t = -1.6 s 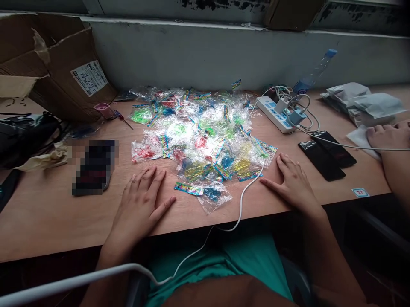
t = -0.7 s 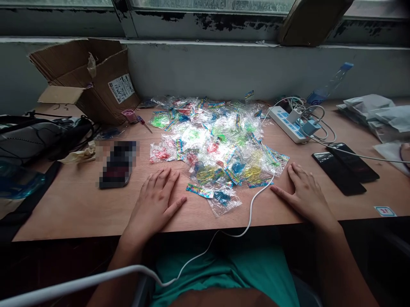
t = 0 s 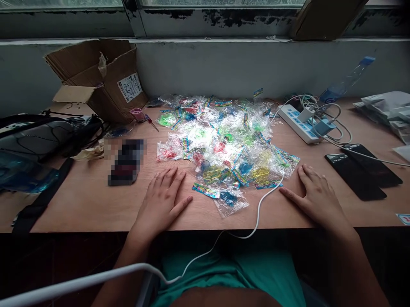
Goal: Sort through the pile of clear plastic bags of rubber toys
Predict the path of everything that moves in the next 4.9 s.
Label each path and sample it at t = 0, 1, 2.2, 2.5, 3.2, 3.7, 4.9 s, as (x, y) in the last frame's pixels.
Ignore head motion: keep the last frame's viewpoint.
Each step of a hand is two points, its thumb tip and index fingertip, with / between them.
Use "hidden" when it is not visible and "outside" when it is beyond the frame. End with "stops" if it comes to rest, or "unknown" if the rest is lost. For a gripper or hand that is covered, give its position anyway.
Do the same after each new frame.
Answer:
right hand: (282, 188)/(299, 167) (283, 185)/(294, 167) (279, 187)/(280, 170) (268, 190)/(269, 169) (271, 187)/(280, 162) (274, 188)/(285, 162) (273, 189)/(271, 177)

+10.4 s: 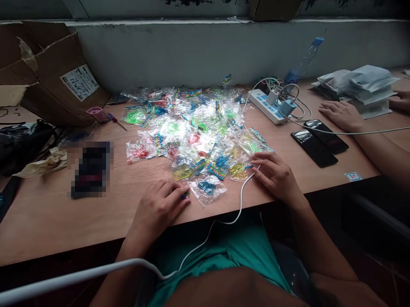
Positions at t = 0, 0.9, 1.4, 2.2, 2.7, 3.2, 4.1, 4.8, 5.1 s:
left hand: (187, 198)/(187, 190) (177, 195)/(182, 194) (172, 192)/(180, 191) (168, 191)/(181, 186) (171, 191)/(181, 186) (174, 193)/(177, 197) (176, 195)/(181, 194) stops

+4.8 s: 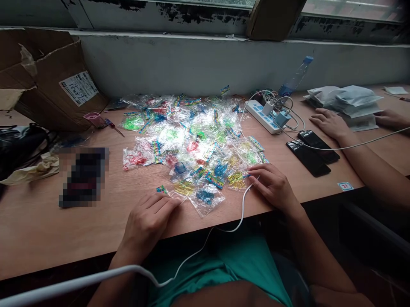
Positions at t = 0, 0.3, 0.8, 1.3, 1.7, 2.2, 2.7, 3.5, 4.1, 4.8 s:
clear bag with yellow rubber toy: (181, 189) (182, 189) (183, 185) (185, 185) (185, 181) (186, 182) (187, 183) (184, 190) stops
left hand: (173, 204)/(180, 203) (173, 205)/(181, 203) (175, 204)/(183, 195) (181, 208)/(184, 191) (184, 211)/(187, 187) (182, 211)/(185, 186) (180, 213)/(186, 192) (178, 212)/(188, 204) (183, 215)/(190, 209) (183, 213)/(188, 211)

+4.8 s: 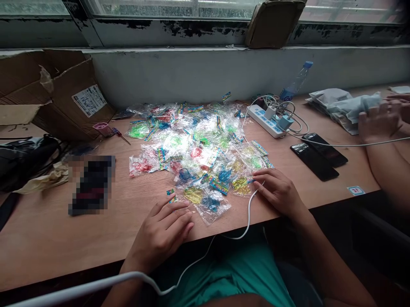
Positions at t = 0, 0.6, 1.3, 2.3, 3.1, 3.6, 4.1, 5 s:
clear bag with yellow rubber toy: (190, 197) (189, 199) (187, 204) (175, 204) (182, 199) (187, 196) stops
clear bag with blue rubber toy: (211, 205) (211, 205) (211, 205) (211, 209) (212, 200) (210, 165) (211, 170) (213, 172)
left hand: (189, 220)/(194, 218) (189, 222)/(194, 220) (192, 226)/(200, 212) (212, 249)/(217, 214) (211, 203)/(216, 205) (205, 171)/(205, 177) (204, 170)/(204, 176) (207, 173)/(203, 183)
right hand: (255, 183)/(252, 181) (255, 184)/(253, 182) (260, 187)/(264, 167) (239, 192)/(235, 172) (239, 198)/(238, 173) (220, 160)/(217, 161) (219, 167)/(212, 166) (221, 168)/(211, 170)

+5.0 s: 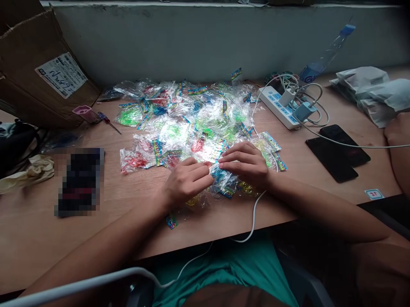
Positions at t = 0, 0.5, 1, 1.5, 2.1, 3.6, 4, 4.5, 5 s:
clear bag with blue rubber toy: (217, 172) (220, 170) (219, 169) (218, 165) (226, 158) (226, 163) (223, 163) (222, 157) (222, 161)
left hand: (210, 174)/(205, 186) (216, 177)/(211, 182) (212, 175)/(204, 184) (214, 173)/(205, 177) (218, 186)/(222, 169) (212, 175)/(226, 174) (208, 171)/(224, 169) (210, 171)/(222, 161) (215, 178)/(222, 162)
right hand: (227, 169)/(216, 171) (226, 165)/(215, 167) (227, 165)/(219, 165) (228, 162)/(219, 158) (232, 156)/(229, 155) (231, 165)/(233, 169) (228, 161)/(233, 163) (228, 158)/(230, 161) (227, 165)/(228, 169)

